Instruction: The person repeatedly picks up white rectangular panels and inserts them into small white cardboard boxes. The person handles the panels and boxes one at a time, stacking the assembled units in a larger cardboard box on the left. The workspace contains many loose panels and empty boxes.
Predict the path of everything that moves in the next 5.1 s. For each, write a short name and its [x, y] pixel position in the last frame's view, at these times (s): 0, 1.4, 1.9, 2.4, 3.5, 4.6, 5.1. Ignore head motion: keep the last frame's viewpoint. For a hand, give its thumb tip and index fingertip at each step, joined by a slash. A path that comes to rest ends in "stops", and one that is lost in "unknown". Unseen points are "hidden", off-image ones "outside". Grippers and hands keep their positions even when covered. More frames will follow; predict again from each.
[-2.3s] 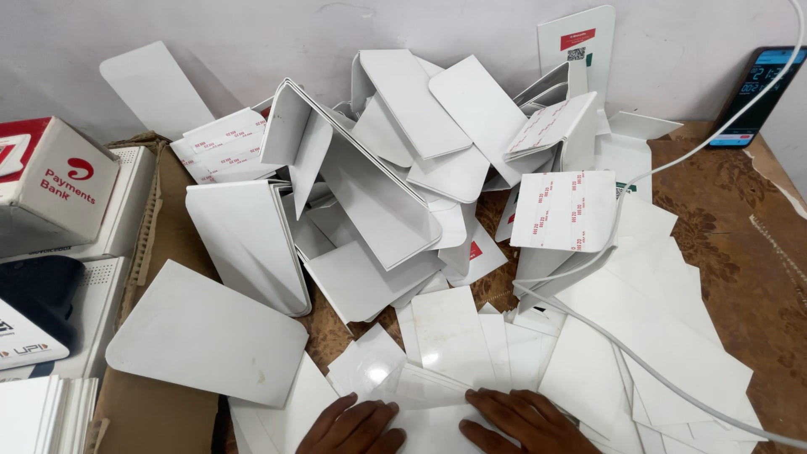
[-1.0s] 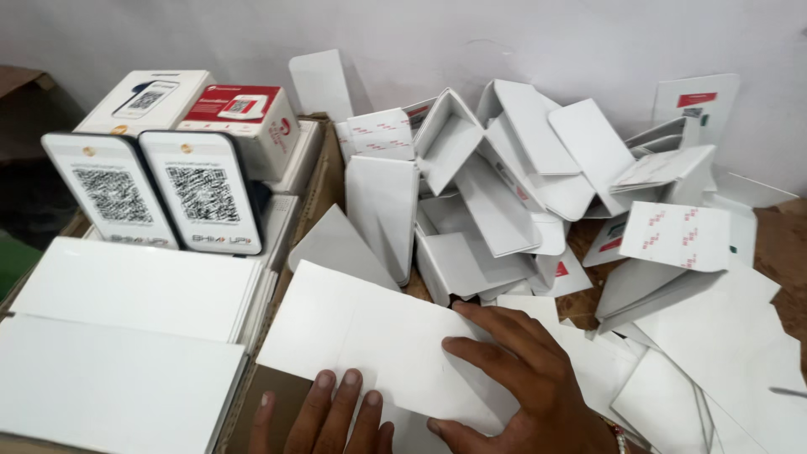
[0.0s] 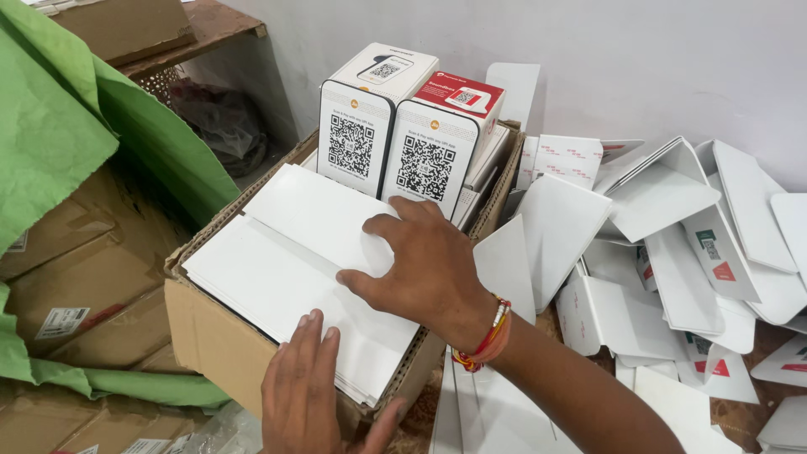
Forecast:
white rectangular panel: [325, 222] [330, 243] stops
white rectangular panel: hidden hidden outside outside outside [526, 453] [434, 366]
left hand: [392, 395]/[325, 329] [440, 445]/[423, 417] outside/[563, 451] outside/[592, 447] [582, 445]/[581, 421] outside/[569, 428] [488, 444]/[484, 405]
right hand: [348, 280]/[373, 231] [503, 421]/[515, 399] outside outside outside outside [547, 447]/[573, 386]

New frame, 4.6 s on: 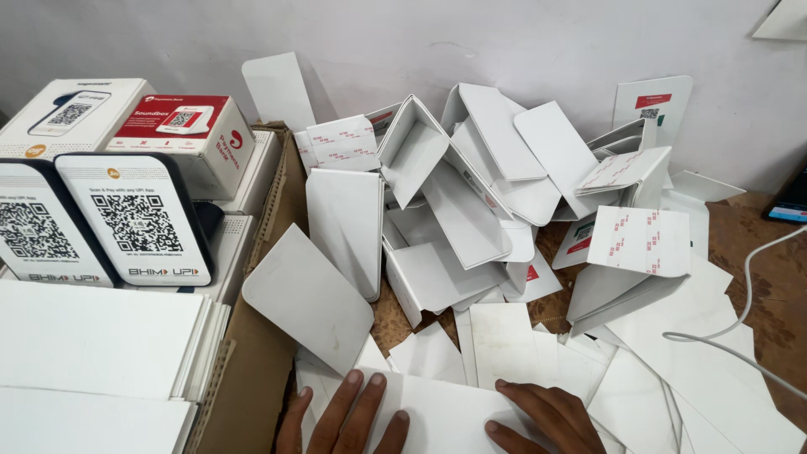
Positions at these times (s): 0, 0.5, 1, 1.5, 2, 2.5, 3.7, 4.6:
white rectangular panel: [435, 416] [314, 389] [167, 314] [137, 285] [153, 302] [141, 347] stops
white rectangular panel: hidden hidden hidden hidden hidden hidden [479, 409] [496, 410]
left hand: [403, 450]/[397, 412] outside/[285, 449] outside outside outside outside/[314, 453] [451, 408]/[456, 386] [469, 418]/[465, 404]
right hand: [499, 440]/[489, 422] outside/[326, 404] [93, 453]/[92, 361] [46, 403]/[63, 331] [76, 406]/[89, 341] [268, 419]/[277, 392] [500, 400]/[522, 384] [541, 405]/[548, 421]

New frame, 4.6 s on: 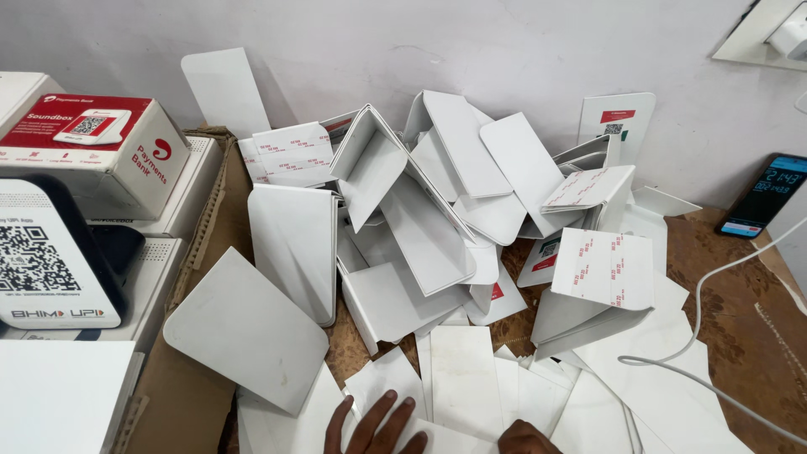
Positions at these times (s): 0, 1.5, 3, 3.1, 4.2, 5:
white rectangular panel: [451, 441] [445, 255] [192, 340] [168, 360] [62, 342] [39, 402]
left hand: [422, 453]/[418, 437] [418, 298]/[430, 288] [228, 273]/[256, 271] [222, 264]/[247, 269] [225, 254]/[246, 262] [293, 256]/[317, 268]
right hand: [498, 433]/[505, 448] [503, 308]/[491, 286] [284, 393]/[268, 357] [214, 441]/[216, 380] outside [487, 424]/[511, 344]

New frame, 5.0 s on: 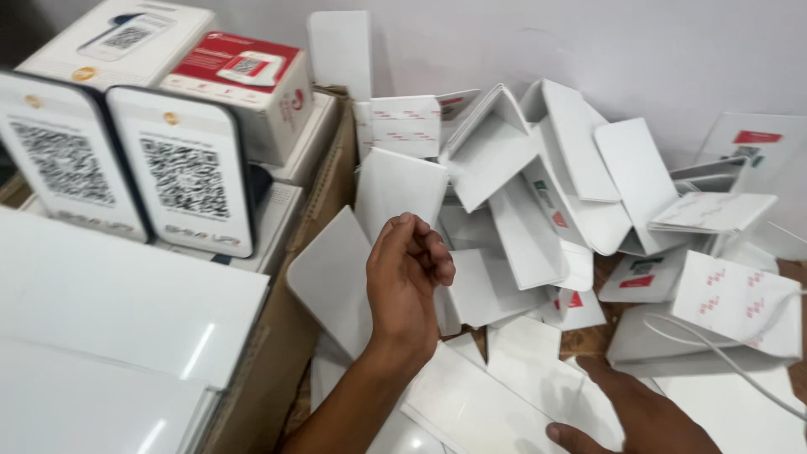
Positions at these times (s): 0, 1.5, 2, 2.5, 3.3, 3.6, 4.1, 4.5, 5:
off-white rectangular panel: [485, 406] [590, 432] [629, 421] [575, 339] [609, 326] [553, 303] [484, 306] [521, 295] [534, 277]
left hand: [409, 220]/[429, 237] outside/[581, 382] outside/[599, 357] [567, 391]/[589, 295] [477, 279]/[446, 226] [457, 277]/[429, 230] [568, 415]/[508, 263] [590, 392]/[507, 244] [501, 294]/[476, 229]
right hand: [552, 423]/[586, 349] [614, 405]/[643, 350] outside/[722, 379] [678, 400]/[721, 365] [763, 380]/[785, 350] [644, 402]/[689, 333] [598, 420]/[575, 371] outside/[565, 341] [628, 449]/[552, 379]

